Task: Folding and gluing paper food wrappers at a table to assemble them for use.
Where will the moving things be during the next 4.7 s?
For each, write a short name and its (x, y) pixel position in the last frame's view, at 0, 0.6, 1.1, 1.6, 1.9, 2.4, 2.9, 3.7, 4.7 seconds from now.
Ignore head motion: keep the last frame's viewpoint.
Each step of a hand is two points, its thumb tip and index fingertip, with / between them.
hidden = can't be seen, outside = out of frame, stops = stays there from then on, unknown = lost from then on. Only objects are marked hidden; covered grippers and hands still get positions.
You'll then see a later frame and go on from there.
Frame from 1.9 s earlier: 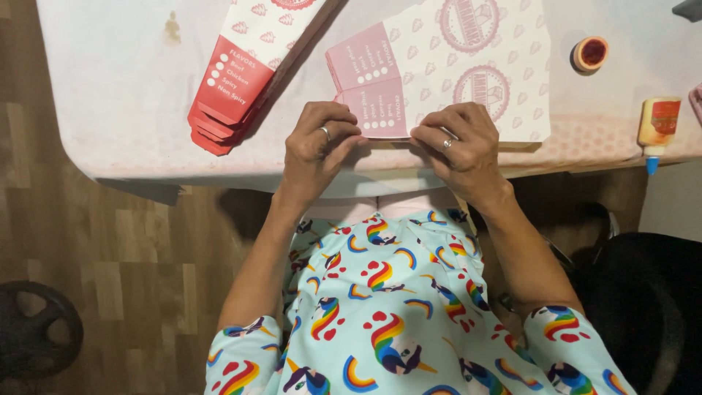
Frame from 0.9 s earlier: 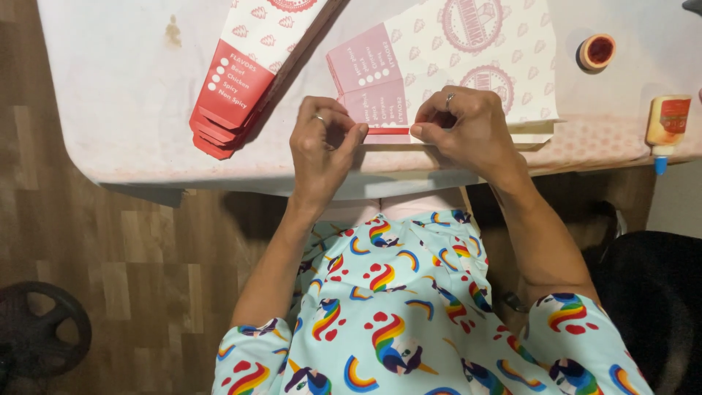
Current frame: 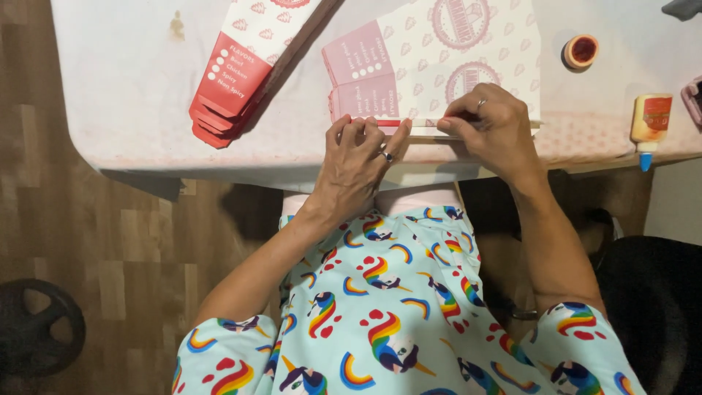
small round orange jar with dark red center: (580, 52) (580, 52) (580, 52) (580, 52) (586, 44) (525, 119) (535, 118) (511, 121) (389, 119)
left hand: (384, 153)/(408, 123) (403, 181)/(438, 118) (385, 133)/(468, 118) (386, 132)/(469, 116) (389, 132)/(468, 115) (388, 133)/(465, 114) (387, 134)/(465, 114) (414, 160)/(391, 114) (418, 150)/(397, 111)
right hand: (439, 119)/(448, 114) (478, 119)/(483, 116) (476, 122)/(483, 119) (563, 110)/(565, 98) (571, 46)/(579, 44) (511, 127)/(519, 110) (522, 123)/(529, 113) (499, 129)/(506, 113) (424, 132)/(430, 121)

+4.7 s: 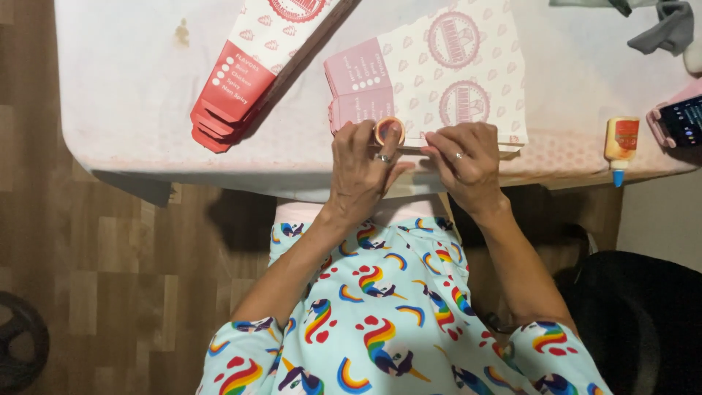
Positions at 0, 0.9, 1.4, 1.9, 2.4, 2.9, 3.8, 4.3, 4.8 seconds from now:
red and white shawarma paper wrapper: (432, 79) (431, 79) (430, 81) (431, 78) (433, 63) (423, 77) (435, 93) (439, 96) (444, 98)
small round orange jar with dark red center: (389, 132) (416, 135) (304, 113) stops
left hand: (415, 162)/(397, 124) (431, 144)/(422, 128) (300, 128)/(308, 102) (405, 162)/(411, 152) (419, 152)/(412, 115) (423, 153)/(409, 118) (393, 120)/(393, 114) (380, 112)/(377, 118) (380, 112)/(375, 117)
right hand: (421, 145)/(427, 134) (427, 142)/(429, 138) (428, 140)/(430, 138) (427, 131)/(430, 134) (427, 117)/(433, 121) (417, 16)/(419, 15) (414, 115)/(417, 118) (444, 126)/(444, 128) (486, 132)/(485, 134)

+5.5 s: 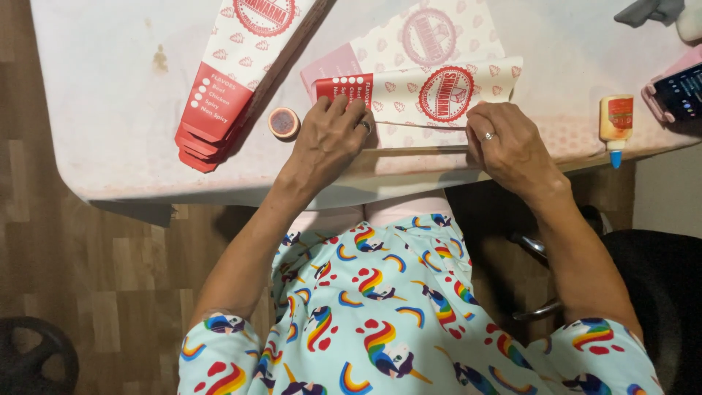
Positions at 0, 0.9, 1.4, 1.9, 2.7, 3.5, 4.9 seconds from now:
small round orange jar with dark red center: (284, 123) (284, 123) (284, 123) (284, 123) (284, 123) (284, 123) (475, 62)
left hand: (363, 120)/(361, 123) (371, 124)/(372, 122) (372, 124)/(373, 125) (379, 125)/(379, 125) (379, 118)/(388, 123) (414, 143)/(434, 117) (393, 139)/(425, 114)
right hand: (467, 120)/(470, 121) (474, 125)/(481, 130) (473, 125)/(474, 130) (475, 123)/(476, 130) (489, 126)/(466, 125) (446, 117)/(443, 114) (465, 77)/(459, 55)

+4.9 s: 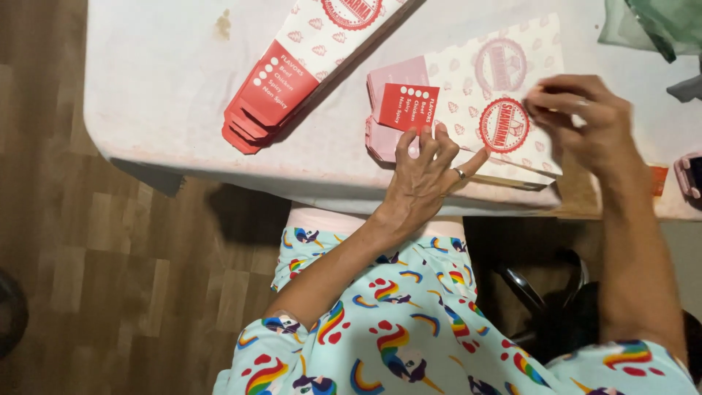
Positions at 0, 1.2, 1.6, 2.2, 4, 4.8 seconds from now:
red and white shawarma paper wrapper: (474, 118) (478, 120) (471, 121) (477, 121) (317, 27) (315, 41)
red and white shawarma paper wrapper: (466, 72) (466, 72) (466, 72) (466, 72) (466, 72) (471, 111)
small round orange jar with dark red center: (540, 104) (594, 116) stops
left hand: (443, 162)/(488, 145) (448, 165)/(493, 146) (446, 149)/(487, 147) (448, 145)/(460, 150) (290, 10)/(289, 10) (345, 96)/(315, 29)
right hand: (531, 117)/(533, 96) (594, 133)/(605, 108) outside (553, 341)/(538, 356) outside/(590, 355) (520, 180)/(528, 171)

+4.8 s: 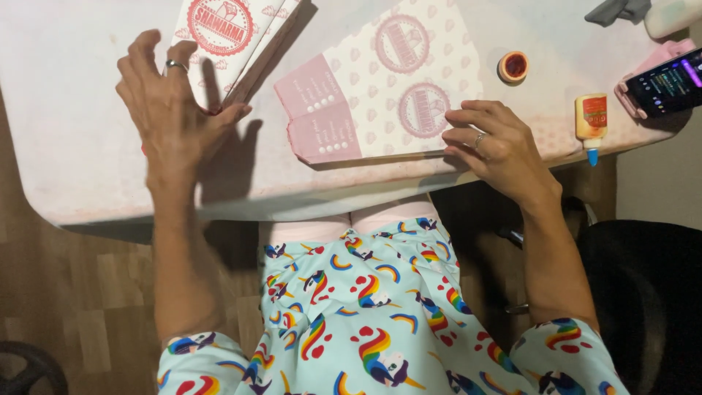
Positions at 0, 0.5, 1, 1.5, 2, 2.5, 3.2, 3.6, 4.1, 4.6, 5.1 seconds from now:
left hand: (252, 109)/(197, 54) (362, 155)/(356, 150) (363, 152)/(358, 148) (364, 144)/(364, 144) (364, 146)/(359, 147) (358, 150)/(354, 149) (338, 155)/(331, 154) (315, 157)/(308, 160) (313, 146)/(304, 158) (314, 147)/(302, 156) (339, 160)/(340, 153)
right hand: (444, 145)/(447, 135) (445, 143)/(447, 136) (455, 140)/(453, 132) (681, 113)/outside (597, 114)/(630, 104) (376, 154)/(380, 149) (356, 155)/(360, 153) (357, 153)/(361, 155) (360, 143)/(364, 139) (364, 148)/(365, 141) (368, 144)/(374, 139)

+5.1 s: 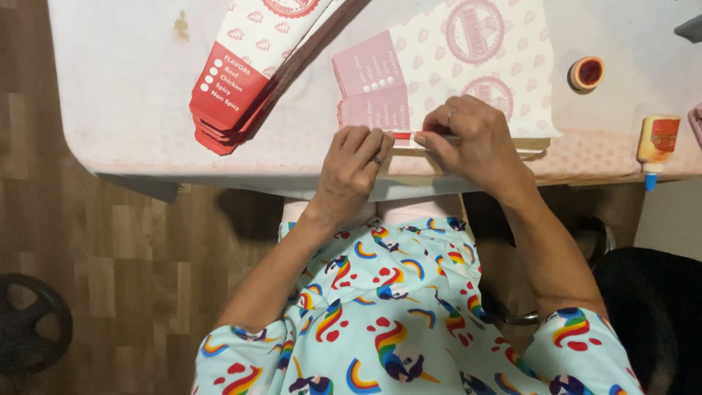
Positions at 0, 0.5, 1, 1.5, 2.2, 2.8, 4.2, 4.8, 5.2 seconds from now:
small round orange jar with dark red center: (586, 74) (586, 74) (586, 74) (586, 74) (586, 74) (549, 88) (408, 132) (393, 127) (435, 141)
left hand: (388, 143)/(391, 136) (390, 154)/(417, 134) (395, 155)/(434, 133) (396, 157)/(439, 133) (396, 155)/(434, 132) (382, 152)/(439, 127) (409, 154)/(396, 109) (412, 156)/(406, 123) (445, 147)/(433, 135)
right hand: (420, 131)/(429, 127) (445, 132)/(450, 125) (466, 134)/(475, 128) (475, 135)/(482, 125) (509, 126)/(530, 124) (539, 86)/(543, 81) (393, 150)/(408, 114) (391, 145)/(411, 103) (437, 138)/(443, 139)

